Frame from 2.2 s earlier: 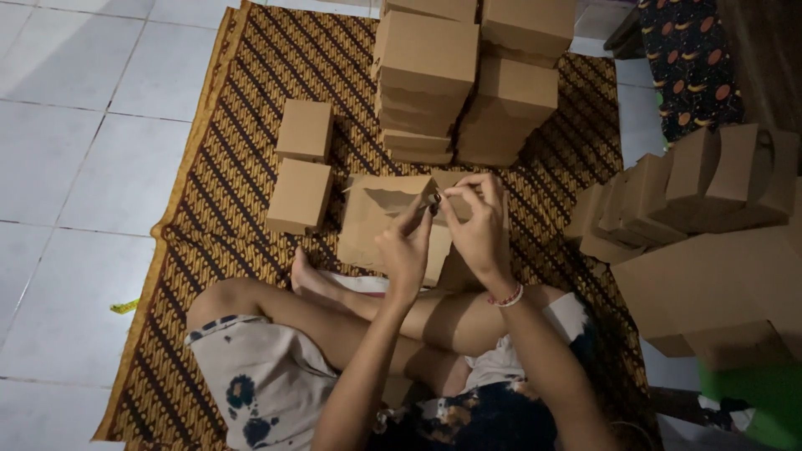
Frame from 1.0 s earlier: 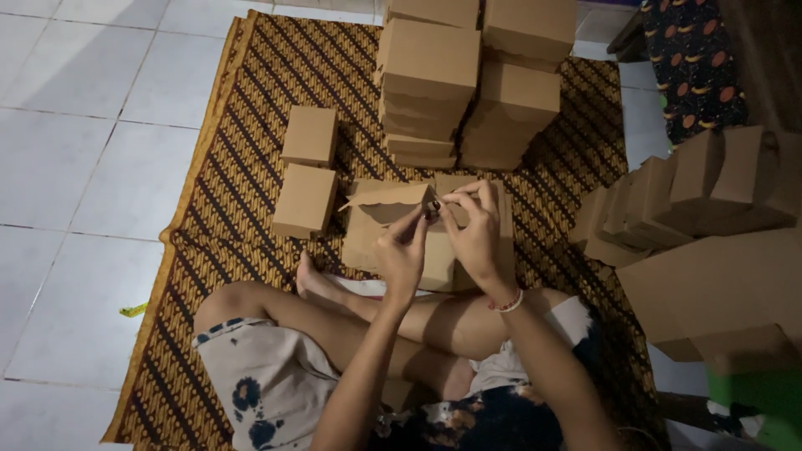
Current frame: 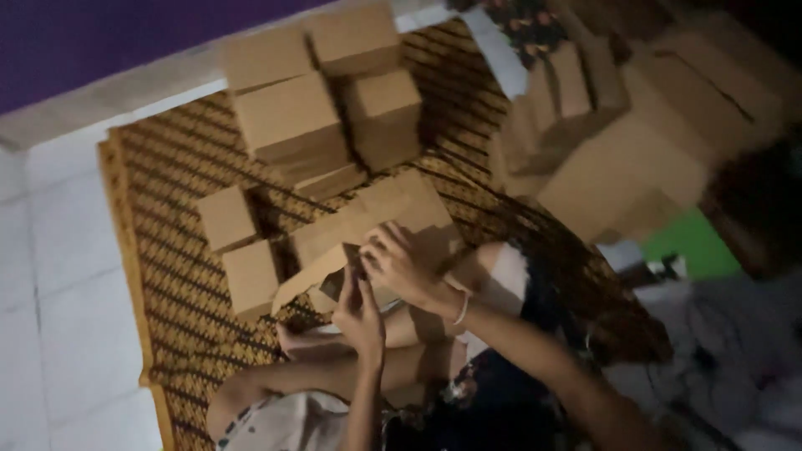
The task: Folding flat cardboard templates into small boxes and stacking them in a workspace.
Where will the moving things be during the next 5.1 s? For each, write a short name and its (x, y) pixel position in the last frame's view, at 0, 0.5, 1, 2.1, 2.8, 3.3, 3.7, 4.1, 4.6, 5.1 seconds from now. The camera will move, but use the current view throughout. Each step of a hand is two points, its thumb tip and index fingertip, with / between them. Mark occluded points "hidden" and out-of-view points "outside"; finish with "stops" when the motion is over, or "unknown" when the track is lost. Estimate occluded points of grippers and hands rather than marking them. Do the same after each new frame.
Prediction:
brown cardboard box: (341, 273) (346, 280) (354, 280) (374, 291) (372, 278) (369, 284) (360, 296) (360, 293) (366, 302) (363, 303)
left hand: (360, 280)/(346, 261) (363, 300)/(351, 279) (361, 301)/(358, 279) (343, 320)/(335, 310) (413, 311)/(397, 314) (411, 310)/(400, 303) (393, 302)/(394, 300) (397, 301)/(404, 295) (388, 292)/(395, 285) (382, 287)/(390, 286)
right hand: (361, 257)/(364, 258) (367, 280)/(362, 273) (376, 273)/(375, 268) (430, 272)/(413, 246) (389, 311)/(399, 286) (387, 294)/(401, 283) (395, 274)/(410, 270) (392, 270)/(400, 268) (392, 285)/(399, 275) (393, 274)/(400, 267)

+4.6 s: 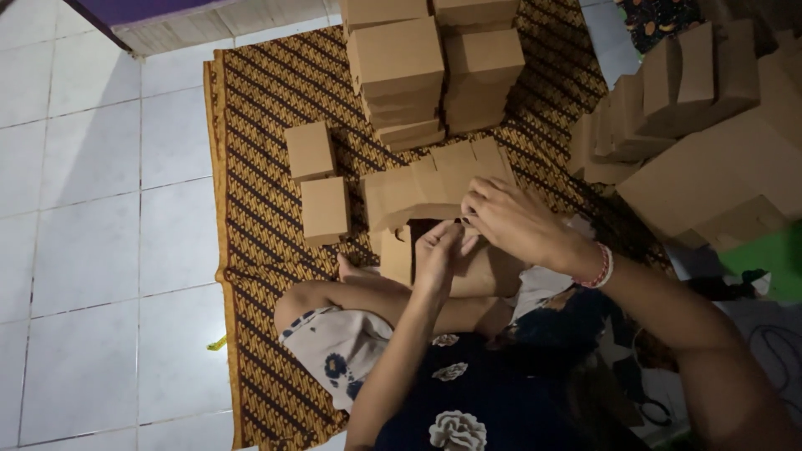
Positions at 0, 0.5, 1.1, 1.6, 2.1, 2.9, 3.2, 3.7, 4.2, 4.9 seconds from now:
brown cardboard box: (439, 234) (436, 235) (436, 238) (435, 237) (426, 239) (429, 237) (428, 227) (411, 217) (408, 220) (410, 226)
left hand: (457, 231)/(464, 226) (456, 222)/(463, 223) (455, 222)/(459, 224) (456, 221)/(453, 232) (479, 246)/(473, 240) (453, 241)/(454, 233) (416, 234)/(426, 235) (391, 216)/(404, 231) (374, 212)/(385, 237) (394, 214)/(404, 233)
right hand: (470, 219)/(477, 211) (468, 212)/(476, 206) (469, 208)/(473, 209) (468, 217)/(476, 216) (442, 230)/(444, 218) (442, 203)/(442, 202) (448, 194)/(446, 191) (445, 198)/(438, 194) (438, 208)/(432, 204) (436, 214)/(430, 208)

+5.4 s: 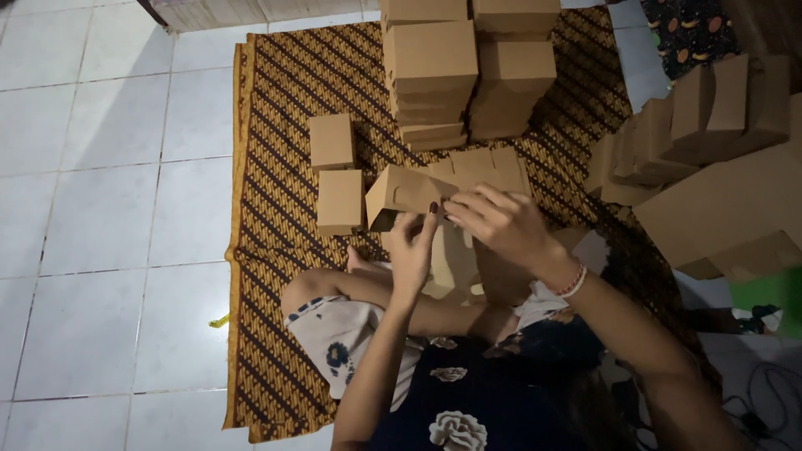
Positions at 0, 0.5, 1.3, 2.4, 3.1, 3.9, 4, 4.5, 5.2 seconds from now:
brown cardboard box: (432, 219) (440, 226) (445, 226) (444, 227) (441, 225) (419, 211) (417, 212) (408, 213) (415, 219)
left hand: (435, 209)/(436, 228) (453, 234)/(427, 199) (446, 230)/(423, 213) (449, 232)/(433, 227) (446, 233)/(428, 226) (423, 207)/(404, 205) (422, 210)/(403, 203) (405, 207)/(398, 203) (449, 234)/(404, 206)
right hand: (454, 210)/(454, 204) (455, 208)/(460, 206) (465, 211)/(469, 207) (466, 214)/(470, 206) (462, 218)/(465, 210) (455, 230)/(442, 214) (459, 231)/(446, 215) (451, 259)/(457, 239) (469, 220)/(472, 218)

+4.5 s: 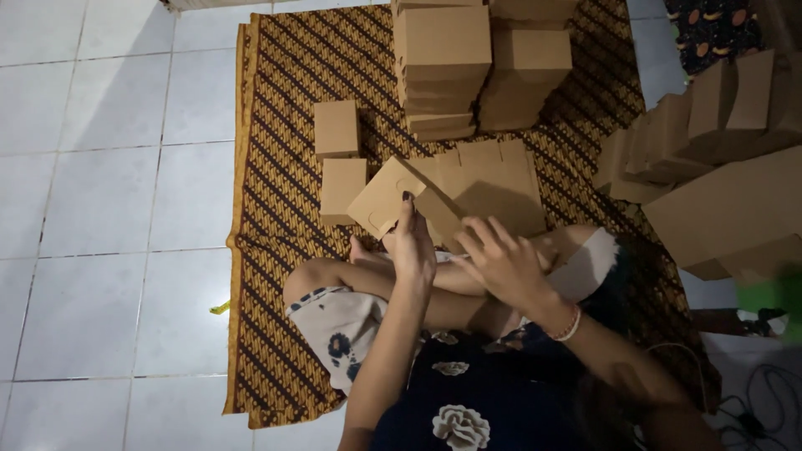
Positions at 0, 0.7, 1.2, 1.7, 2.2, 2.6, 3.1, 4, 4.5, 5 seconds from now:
brown cardboard box: (414, 207) (420, 213) (439, 216) (437, 226) (435, 222) (437, 219) (437, 217) (441, 206) (460, 208) (460, 224)
left hand: (411, 200)/(403, 196) (455, 228)/(410, 199) (464, 235)/(465, 226) (464, 229)/(467, 223) (464, 229)/(466, 222) (465, 229)/(466, 222) (462, 227)/(465, 224) (427, 213)/(412, 223) (403, 212)/(407, 205) (380, 214)/(407, 208)
right hand: (456, 254)/(463, 234) (476, 215)/(479, 213) (480, 205)/(483, 205) (480, 218)/(487, 215) (482, 220)/(489, 215) (478, 218)/(487, 213) (476, 220)/(485, 215) (497, 227)/(510, 164) (515, 202)/(511, 164) (527, 191)/(526, 142)

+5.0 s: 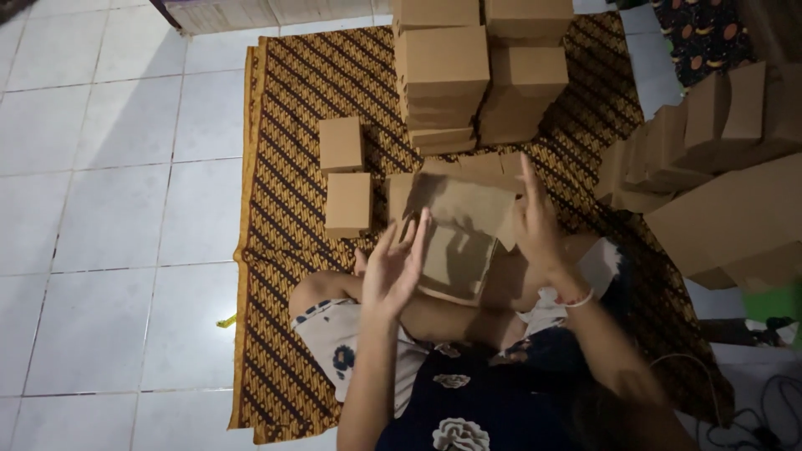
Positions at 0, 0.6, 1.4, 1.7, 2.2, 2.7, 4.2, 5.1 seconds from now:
brown cardboard box: (459, 233) (449, 211) (423, 231) (420, 227) (428, 218) (447, 224) (523, 51) (529, 53)
flat cardboard template: (474, 173) (474, 173) (474, 173) (474, 173) (474, 173) (474, 173) (474, 173) (457, 202)
left hand: (380, 225)/(406, 218) (338, 243)/(354, 218) (392, 209)/(375, 208) (380, 205)/(378, 221) (338, 235)/(350, 206) (410, 228)/(385, 200) (393, 280)/(384, 270) (392, 282)/(386, 271)
right hand: (524, 201)/(522, 152) (527, 196)/(530, 158) (480, 234)/(465, 213) (485, 243)/(453, 215) (462, 264)/(454, 235) (484, 264)/(498, 217) (565, 53)/(573, 45) (513, 208)/(519, 208)

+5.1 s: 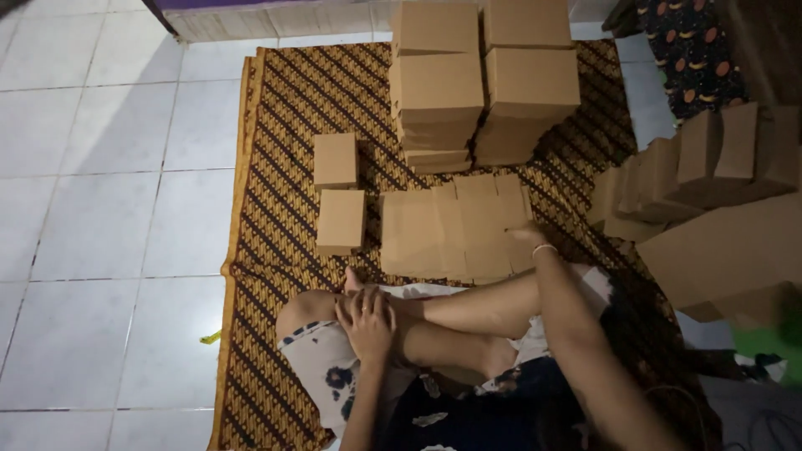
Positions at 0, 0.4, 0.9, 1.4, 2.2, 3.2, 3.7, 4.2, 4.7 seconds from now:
flat cardboard template: (456, 228) (451, 230) (452, 228) (448, 235) (408, 253) (438, 297) (423, 277) (412, 287) (410, 274)
left hand: (387, 305)/(381, 293) (388, 305)/(382, 294) (387, 304)/(381, 294) (386, 305)/(380, 296) (403, 299)/(376, 273) (402, 317)/(414, 287) (403, 283)/(408, 320) (399, 288)/(401, 322) (420, 275)/(426, 301)
right hand: (509, 229)/(515, 229) (505, 227)/(528, 218) (515, 216)/(524, 227) (509, 212)/(510, 218) (418, 330)/(415, 318) (475, 283)/(469, 276) (464, 273)/(459, 272) (461, 283)/(458, 283) (440, 306)/(444, 288)

